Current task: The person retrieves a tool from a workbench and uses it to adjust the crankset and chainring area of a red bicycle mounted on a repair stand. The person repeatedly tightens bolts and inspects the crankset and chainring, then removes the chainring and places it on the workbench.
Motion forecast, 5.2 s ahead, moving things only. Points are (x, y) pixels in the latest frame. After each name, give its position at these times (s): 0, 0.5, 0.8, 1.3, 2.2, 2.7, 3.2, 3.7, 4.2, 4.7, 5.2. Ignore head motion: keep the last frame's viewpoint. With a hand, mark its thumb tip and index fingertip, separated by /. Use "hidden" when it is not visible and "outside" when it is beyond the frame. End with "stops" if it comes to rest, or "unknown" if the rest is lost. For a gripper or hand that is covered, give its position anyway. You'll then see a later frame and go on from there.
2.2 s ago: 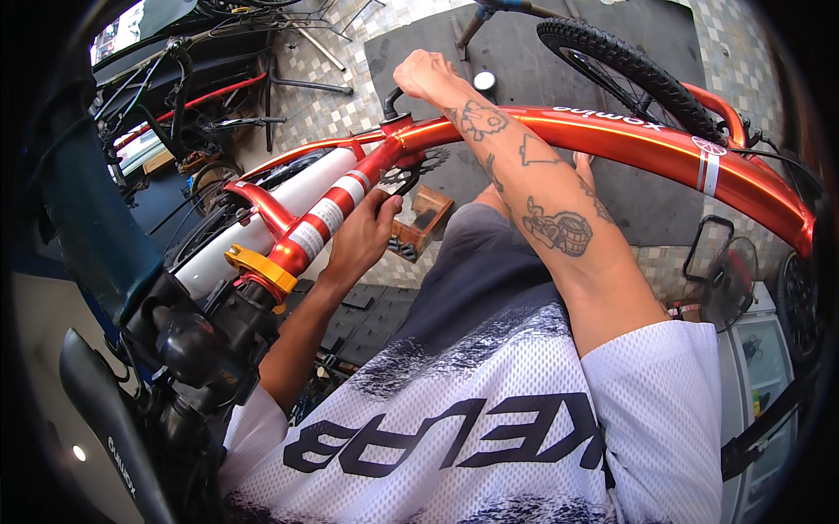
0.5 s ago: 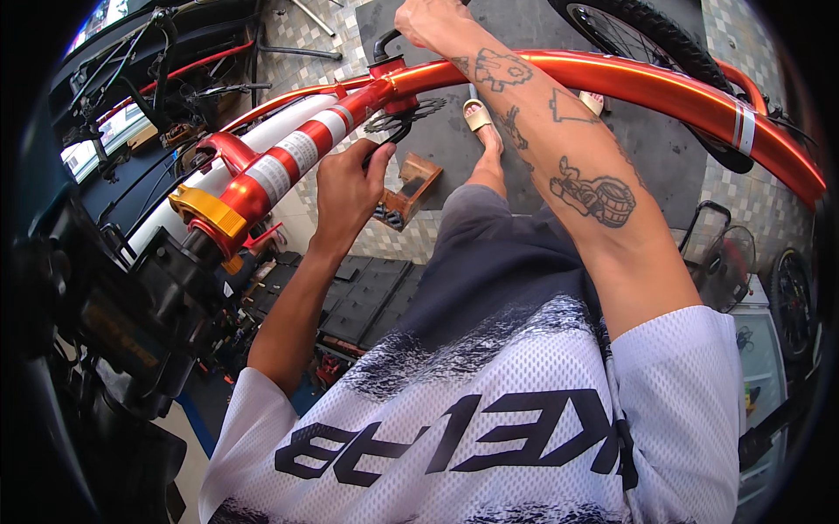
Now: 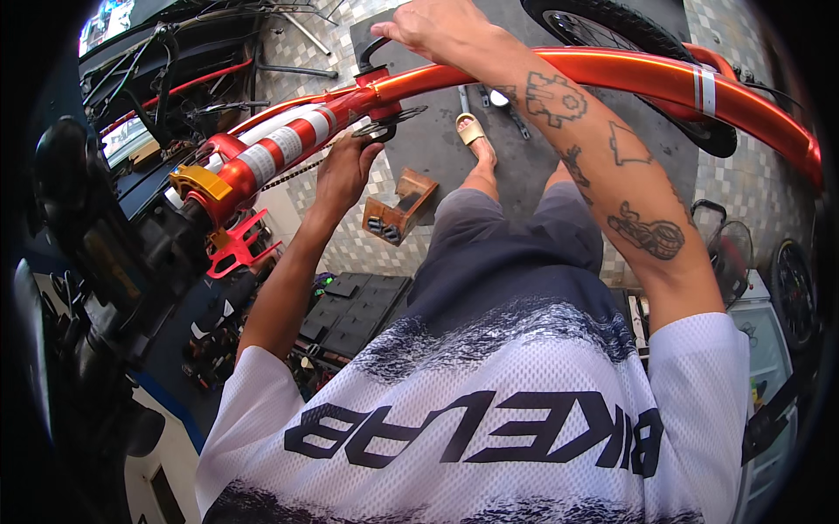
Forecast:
black one-piece crank with chainring: (385, 115) (387, 116) (385, 115) (387, 118) (399, 120) (404, 129) (416, 127) (432, 127) (431, 118) (436, 122) (441, 117)
left hand: (378, 144)/(369, 141) (392, 144)/(383, 146) (382, 143)/(380, 134) (381, 148)/(366, 133) (402, 149)/(389, 145) (415, 162)/(400, 164) (433, 165)/(422, 165) (438, 159)/(432, 161) (447, 153)/(440, 158) (454, 155)/(444, 162) (460, 156)/(448, 160)
right hand: (392, 36)/(415, 38) (389, 44)/(406, 31) (391, 55)/(426, 39) (396, 48)/(420, 36) (361, 63)/(399, 56) (370, 53)/(426, 54) (387, 14)/(431, 26) outside/(435, 15) (378, 12)/(426, 10) (374, 17)/(421, 14) outside/(430, 6)

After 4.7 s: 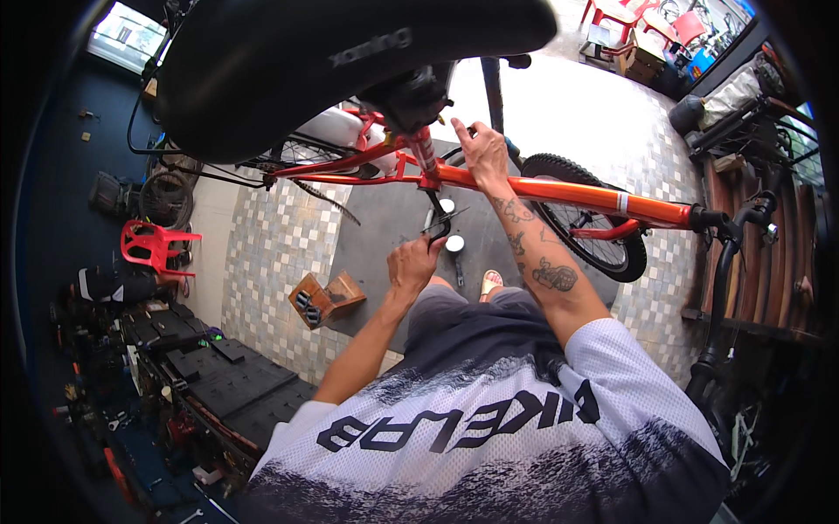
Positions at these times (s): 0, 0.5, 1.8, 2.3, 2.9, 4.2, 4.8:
black one-piece crank with chainring: (439, 214) (443, 212) (424, 198) (424, 196) stops
left hand: (443, 240)/(428, 246) (446, 243)/(430, 247) (399, 213)/(391, 199) (391, 237)/(416, 240) (341, 296)/(348, 298) (400, 190)/(408, 189) (406, 181)/(409, 202)
right hand: (458, 121)/(475, 138) (471, 116)/(483, 137) (465, 130)/(478, 134) (410, 227)/(422, 221) (393, 283)/(392, 265) (487, 189)/(494, 185) (469, 143)/(485, 147)

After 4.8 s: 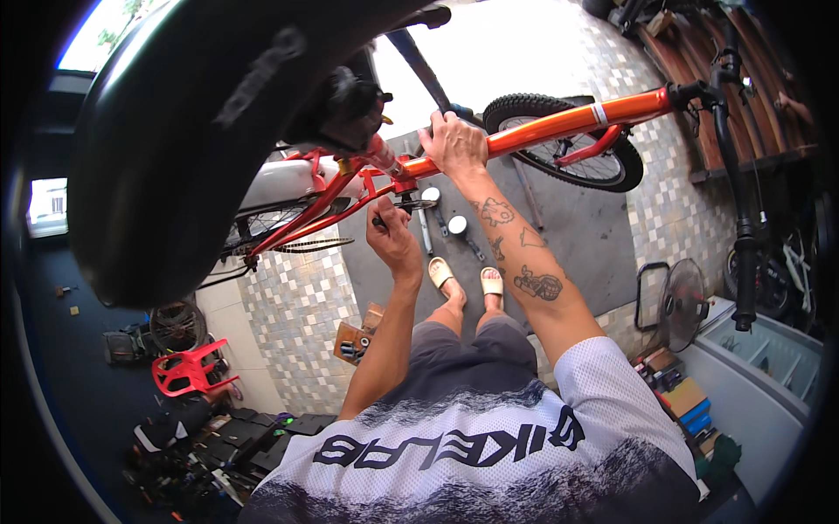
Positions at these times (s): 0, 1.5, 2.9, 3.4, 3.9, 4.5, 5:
black one-piece crank with chainring: (408, 199) (410, 216) (405, 218) (400, 217) (417, 264) (417, 325) (406, 417)
left hand: (385, 200)/(398, 217) (415, 249)/(406, 244) (429, 241)/(426, 240) (428, 230)/(434, 233) (393, 297)/(418, 314) (404, 365)/(435, 372) (404, 446)/(431, 444)
right hand: (423, 131)/(440, 126) (417, 135)/(430, 142) (419, 137)/(432, 144) (420, 133)/(432, 139) (418, 137)/(425, 130) (427, 311)/(428, 299) (388, 395)/(394, 388)

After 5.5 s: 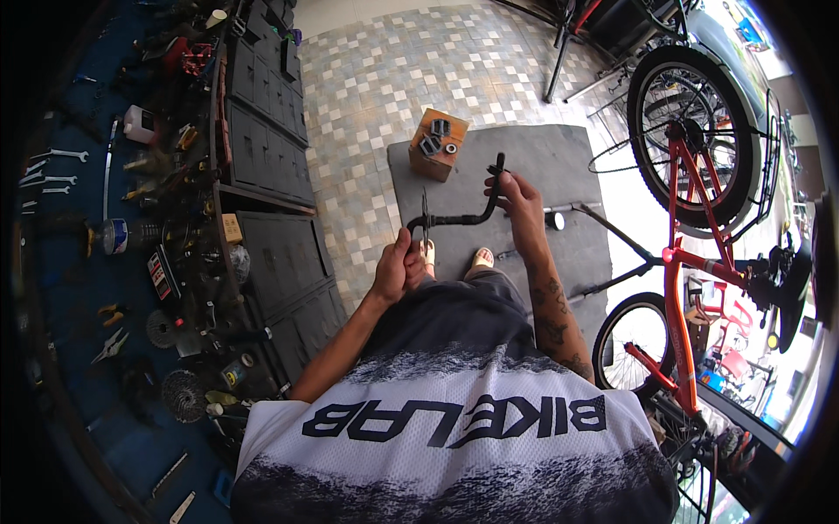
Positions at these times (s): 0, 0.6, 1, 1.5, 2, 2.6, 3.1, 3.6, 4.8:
black one-piece crank with chainring: (450, 220) (543, 189) (540, 212) (421, 246) (276, 311) (261, 311) (245, 425) (233, 415) (551, 219)
flat silver wrench: hidden hidden hidden hidden (208, 320) (208, 320) (214, 317) (190, 277) (642, 231)
left hand: (399, 227)/(405, 262) (491, 199)/(497, 240) (491, 228)/(503, 270) (372, 276)/(401, 312) (255, 349)/(296, 360) (233, 375)/(270, 378) (262, 460)/(283, 450) (249, 448)/(272, 444) (514, 223)/(510, 268)
right hand: (506, 175)/(491, 174) (525, 213)/(541, 178) (532, 237)/(536, 204) (411, 282)/(400, 240) (284, 346)/(257, 302) (273, 286)/(270, 278) (224, 314)/(208, 307) (212, 279)/(212, 273) (648, 250)/(647, 247)

